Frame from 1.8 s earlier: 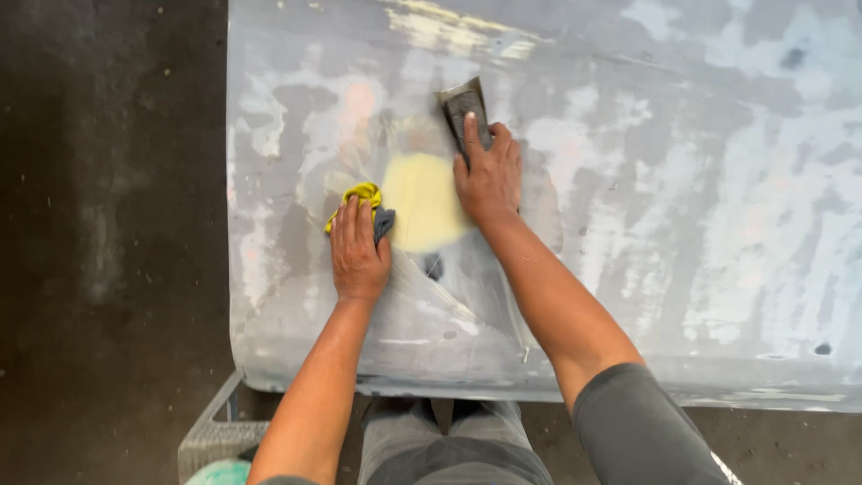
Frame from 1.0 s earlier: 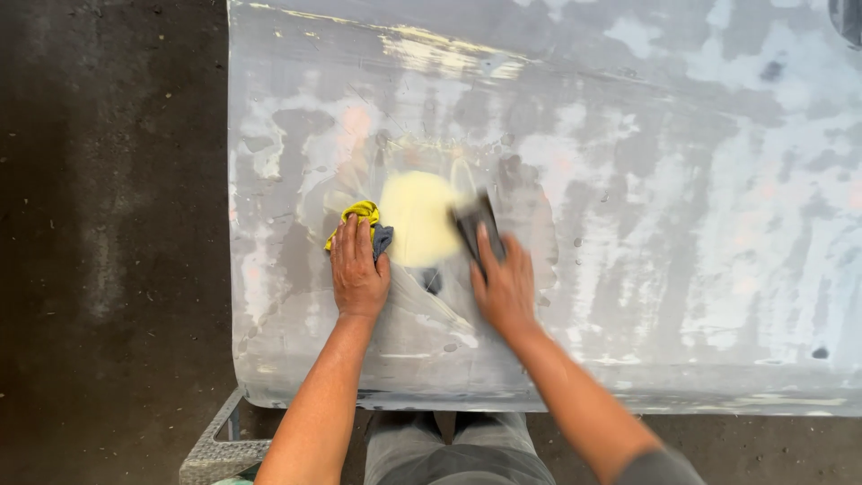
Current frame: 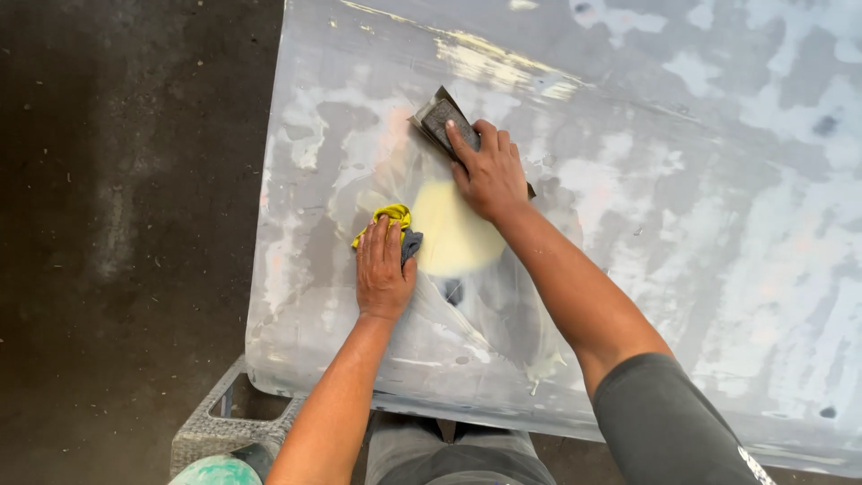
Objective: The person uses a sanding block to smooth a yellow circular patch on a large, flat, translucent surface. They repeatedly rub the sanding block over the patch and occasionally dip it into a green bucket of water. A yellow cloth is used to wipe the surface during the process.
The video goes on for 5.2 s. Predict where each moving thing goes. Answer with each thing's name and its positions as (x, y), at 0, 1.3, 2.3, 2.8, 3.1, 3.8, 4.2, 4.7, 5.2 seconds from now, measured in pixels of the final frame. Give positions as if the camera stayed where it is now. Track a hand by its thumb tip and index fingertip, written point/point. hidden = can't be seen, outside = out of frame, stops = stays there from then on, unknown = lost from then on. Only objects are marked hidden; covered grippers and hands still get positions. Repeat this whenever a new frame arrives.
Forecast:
dark sanding block wrapped in sandpaper: (462, 140) (442, 141) (538, 234) (541, 199) (478, 171) (590, 242) (585, 249) (466, 160) (542, 205)
yellow and gray cloth: (388, 233) (386, 238) (392, 241) (390, 242) (399, 235) (524, 191) (397, 159) (438, 245) (438, 245)
left hand: (407, 259)/(395, 223) (408, 265)/(394, 227) (411, 270)/(401, 233) (408, 267)/(398, 231) (419, 260)/(409, 224) (524, 216)/(530, 195) (422, 189)/(409, 158) (451, 275)/(447, 241) (455, 281)/(451, 247)
right hand: (459, 173)/(454, 131) (441, 174)/(433, 131) (532, 258)/(526, 224) (536, 222)/(529, 184) (475, 192)/(461, 154) (571, 257)/(594, 224) (563, 265)/(589, 235) (459, 185)/(447, 146) (531, 224)/(522, 193)

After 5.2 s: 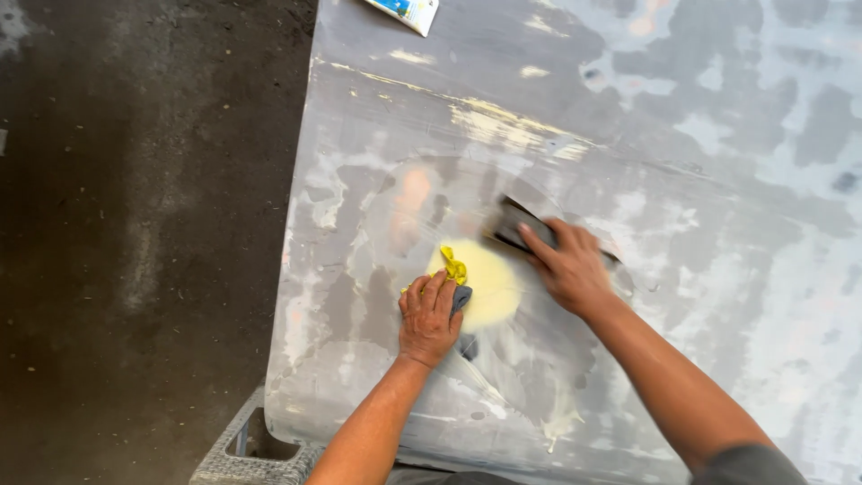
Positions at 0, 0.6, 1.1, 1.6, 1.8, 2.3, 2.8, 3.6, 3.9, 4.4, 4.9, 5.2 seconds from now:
dark sanding block wrapped in sandpaper: (541, 240) (530, 250) (555, 283) (520, 250) (522, 249) (548, 278) (508, 226) (543, 274) (423, 189) (581, 229) (547, 228) (472, 211)
right hand: (532, 259)/(521, 229) (518, 270)/(512, 236) (543, 303)/(537, 268) (511, 274)/(502, 235) (515, 270)/(507, 235) (539, 295)/(533, 259) (503, 248)/(494, 211) (536, 297)/(530, 263) (423, 209)/(403, 177) (576, 251)/(569, 219) (549, 251)/(525, 223) (470, 227)/(456, 195)

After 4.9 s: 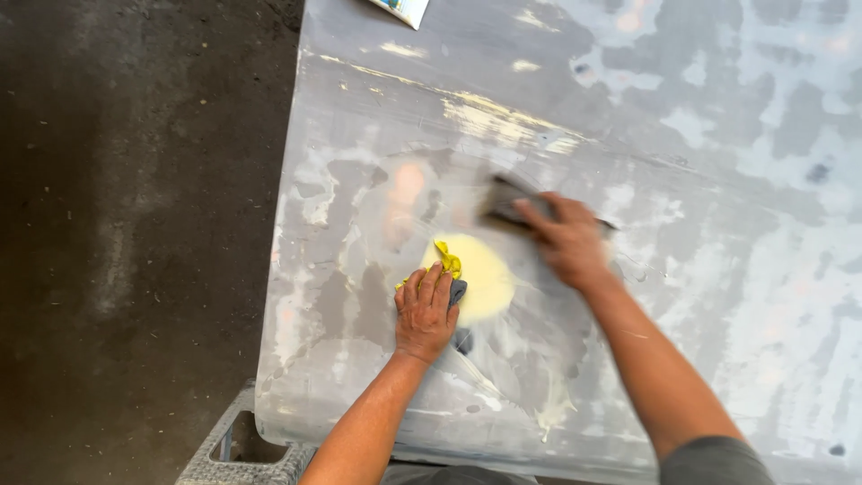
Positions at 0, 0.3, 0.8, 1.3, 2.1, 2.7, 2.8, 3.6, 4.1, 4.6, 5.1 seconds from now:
dark sanding block wrapped in sandpaper: (535, 213) (458, 198) (480, 185) (441, 234) (461, 229) (451, 186) (472, 226) (536, 265) (517, 245) (470, 256) (494, 274)
yellow and gray cloth: (436, 275) (437, 273) (436, 273) (429, 280) (431, 281) (428, 282) (418, 257) (381, 153) (352, 235) (370, 249) (369, 251)
left hand: (453, 306)/(448, 270) (453, 307)/(448, 272) (453, 308)/(448, 272) (448, 310)/(447, 275) (444, 311)/(444, 277) (440, 309)/(440, 276) (427, 277)/(426, 249) (406, 176)/(399, 149) (375, 262)/(358, 233) (393, 276)/(379, 246) (391, 274)/(378, 245)
right hand: (536, 236)/(513, 208) (456, 215)/(442, 182) (478, 207)/(471, 170) (450, 239)/(430, 206) (459, 252)/(438, 223) (449, 202)/(446, 164) (465, 250)/(460, 211) (521, 286)/(537, 252) (504, 268)/(510, 233) (461, 279)/(452, 242) (487, 293)/(475, 260)

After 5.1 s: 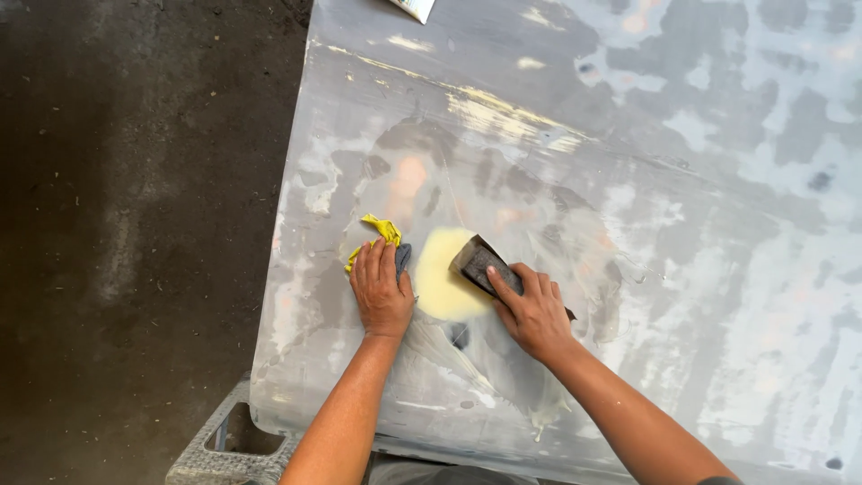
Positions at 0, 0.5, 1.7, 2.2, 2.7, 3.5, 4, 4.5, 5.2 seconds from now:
dark sanding block wrapped in sandpaper: (502, 279) (505, 254) (498, 273) (441, 214) (431, 185) (470, 317) (502, 253) (554, 200) (520, 323)
yellow and gray cloth: (380, 248) (378, 250) (384, 257) (405, 286) (406, 284) (393, 287) (394, 286) (394, 286) (402, 286)
left hand: (400, 272)/(389, 243) (400, 275)/(389, 245) (403, 286)/(393, 253) (423, 318)/(415, 285) (425, 317)/(418, 284) (413, 307)/(400, 278) (410, 306)/(398, 277) (410, 305)/(398, 275) (420, 303)/(409, 271)
right hand: (495, 297)/(485, 263) (497, 277)/(488, 242) (495, 298)/(488, 263) (437, 240)/(426, 200) (428, 211)/(419, 172) (469, 339)/(454, 306) (497, 276)/(495, 239) (540, 227)/(551, 186) (511, 347)/(519, 313)

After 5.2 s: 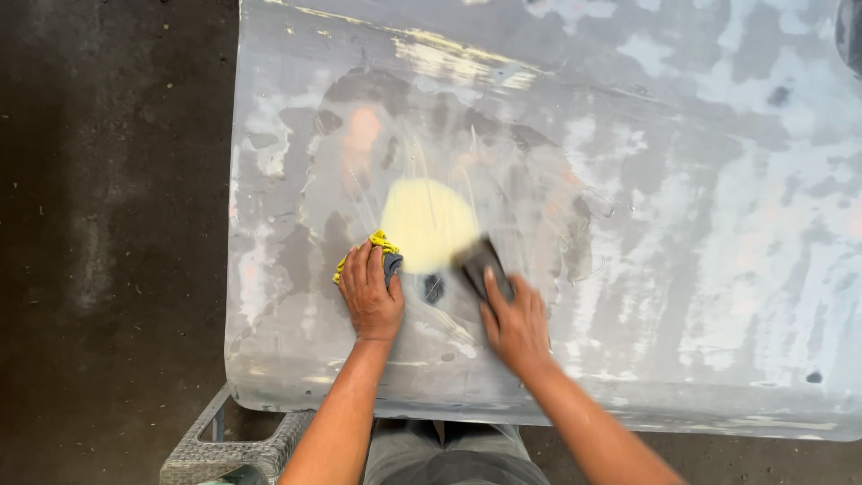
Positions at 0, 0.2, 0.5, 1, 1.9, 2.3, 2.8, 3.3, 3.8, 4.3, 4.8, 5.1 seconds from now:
dark sanding block wrapped in sandpaper: (492, 283) (486, 248) (471, 193) (435, 159) (530, 233) (567, 227) (531, 231) (529, 235) (411, 180) (419, 172) (416, 210) (433, 265)
yellow and gray cloth: (372, 259) (374, 257) (371, 258) (355, 230) (261, 179) (489, 256) (411, 255) (421, 264) (355, 256) (351, 250) (348, 250) (343, 251)
left hand: (392, 274)/(377, 243) (393, 274)/(378, 245) (389, 274)/(375, 244) (374, 241)/(355, 221) (292, 189)/(264, 174) (494, 295)/(500, 268) (484, 249)/(445, 194) (444, 295)/(439, 255) (385, 268)/(374, 250) (384, 266)/(372, 244) (379, 263)/(366, 239) (375, 267)/(364, 243)
right hand: (485, 307)/(490, 272) (477, 270)/(482, 233) (463, 220)/(469, 178) (430, 193)/(435, 150) (509, 252)/(535, 218) (543, 242)/(575, 212) (513, 251)/(536, 215) (511, 253)/(532, 218) (408, 212)/(402, 171) (413, 197)/(409, 157) (412, 231)/(402, 193) (429, 289)/(418, 254)

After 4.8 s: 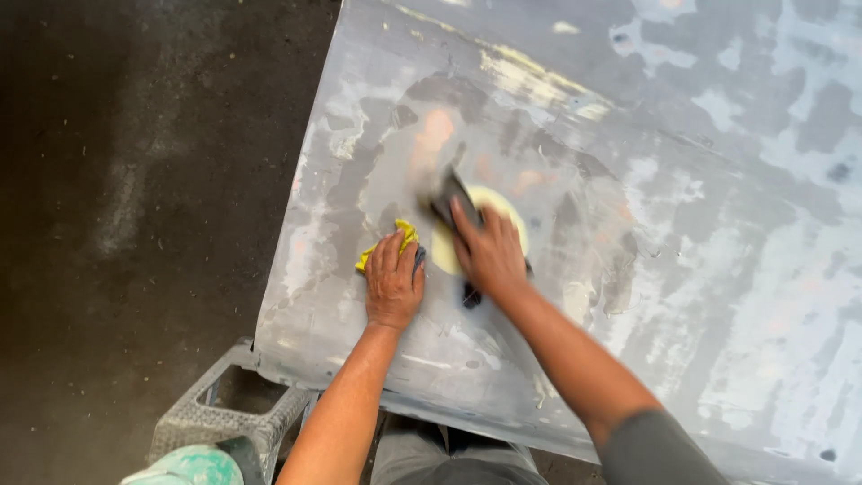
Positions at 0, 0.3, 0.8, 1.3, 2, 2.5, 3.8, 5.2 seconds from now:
dark sanding block wrapped in sandpaper: (466, 218) (475, 272) (466, 238) (463, 190) (471, 279) (456, 227) (481, 308) (436, 225)
left hand: (420, 265)/(413, 240) (415, 268)/(409, 243) (416, 273)/(409, 249) (423, 276)/(414, 250) (418, 273)/(411, 245) (415, 272)/(410, 243) (400, 267)/(384, 240) (401, 274)/(386, 245)
right hand: (458, 238)/(456, 201) (467, 295)/(463, 259) (456, 259)/(456, 222) (455, 215)/(456, 176) (463, 302)/(459, 267) (445, 249)/(443, 211) (478, 333)/(470, 300) (431, 247)/(421, 213)

